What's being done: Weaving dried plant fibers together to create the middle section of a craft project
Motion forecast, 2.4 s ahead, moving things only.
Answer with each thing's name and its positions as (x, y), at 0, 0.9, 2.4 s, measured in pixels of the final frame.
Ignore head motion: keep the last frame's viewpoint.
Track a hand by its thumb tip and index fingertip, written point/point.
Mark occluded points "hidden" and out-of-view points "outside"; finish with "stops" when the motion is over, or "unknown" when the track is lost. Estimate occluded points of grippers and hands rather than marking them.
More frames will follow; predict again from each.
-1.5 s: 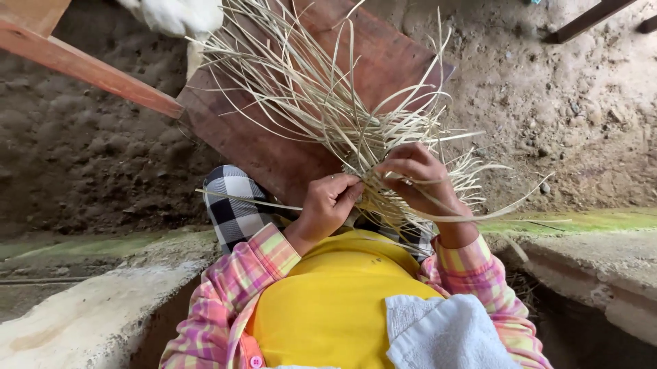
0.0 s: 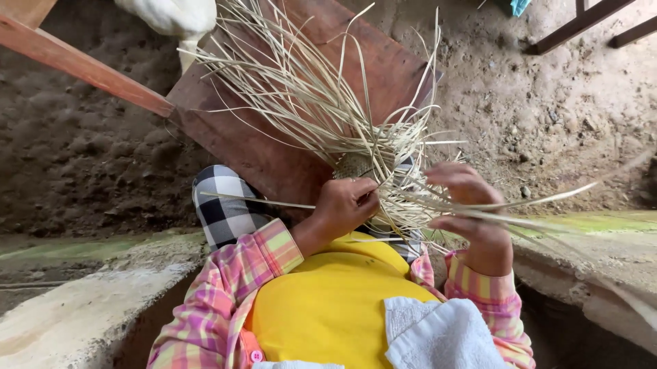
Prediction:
right hand: (423, 214)/(434, 189) (384, 208)/(382, 207) (384, 200)/(391, 198)

